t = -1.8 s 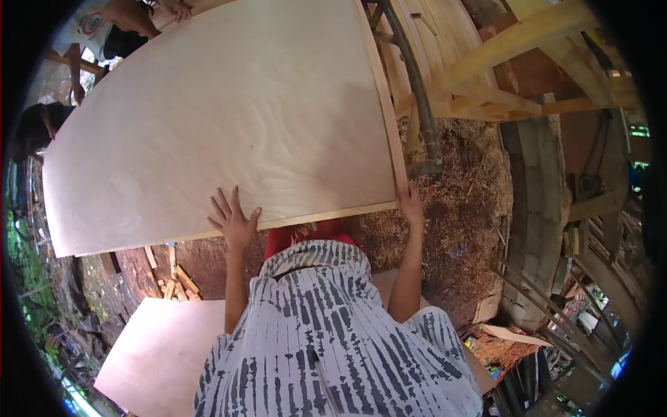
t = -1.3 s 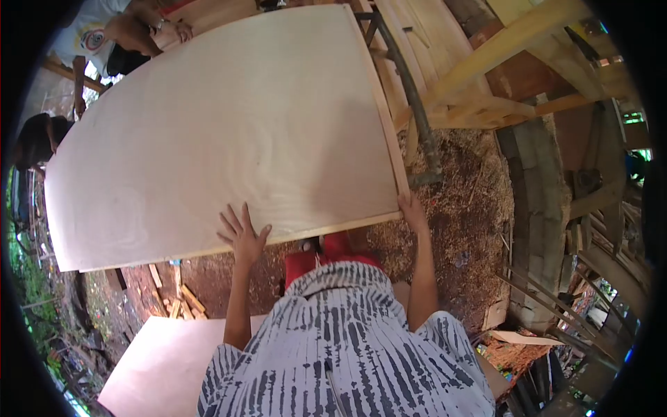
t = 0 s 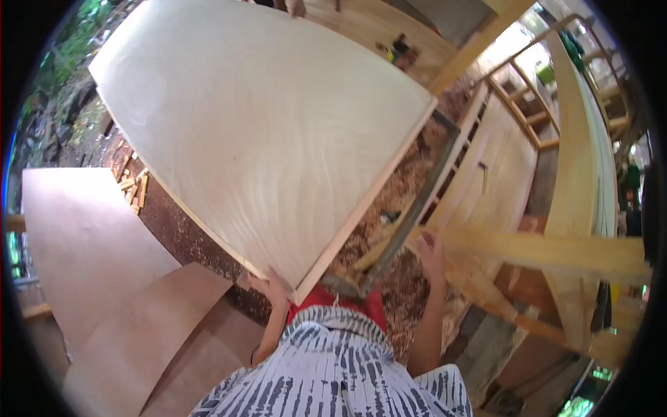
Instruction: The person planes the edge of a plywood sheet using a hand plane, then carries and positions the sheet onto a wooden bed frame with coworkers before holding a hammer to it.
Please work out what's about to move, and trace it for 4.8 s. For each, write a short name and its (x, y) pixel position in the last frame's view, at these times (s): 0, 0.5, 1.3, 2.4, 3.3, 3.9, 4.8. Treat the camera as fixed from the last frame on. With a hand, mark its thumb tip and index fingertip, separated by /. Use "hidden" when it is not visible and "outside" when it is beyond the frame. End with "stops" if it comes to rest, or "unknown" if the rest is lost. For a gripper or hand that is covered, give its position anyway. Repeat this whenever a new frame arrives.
large pale plywood sheet: (263, 136) (246, 106) (301, 108) (266, 142) (289, 115) (298, 117) (297, 124)
left hand: (270, 267)/(249, 269) (276, 277)/(270, 285) (269, 283)/(282, 288) (291, 300)/(273, 315) (282, 309)/(264, 324) (280, 305)/(270, 314) (277, 311)/(265, 319)
right hand: (422, 238)/(425, 233) (424, 134)/(432, 127) (417, 79)/(420, 85) (406, 94)/(415, 96) (421, 112)/(422, 97) (426, 105)/(427, 99) (428, 108)/(421, 111)

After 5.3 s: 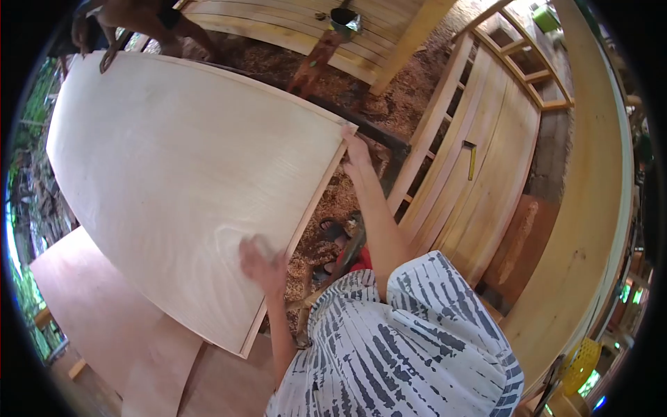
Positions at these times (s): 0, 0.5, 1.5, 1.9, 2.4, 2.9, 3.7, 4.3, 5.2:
large pale plywood sheet: (193, 182) (187, 183) (186, 184) (201, 192) (172, 237) (167, 231) (160, 222) stops
claw hammer with dark handle: hidden hidden hidden hidden hidden hidden outside (574, 345) outside
left hand: (283, 251)/(253, 238) (308, 201)/(289, 181) (290, 193)/(277, 174) (282, 239)/(257, 230) (233, 332)/(243, 324) (238, 321)/(242, 318) (213, 317)/(223, 308) (215, 311)/(222, 303) (216, 330)/(209, 317)
right hand: (344, 126)/(338, 126) (339, 127)/(332, 130) (367, 114)/(361, 115) (340, 106)/(354, 111) (207, 294)/(196, 288) (217, 330)/(203, 328) outside (576, 347)/(585, 341) outside

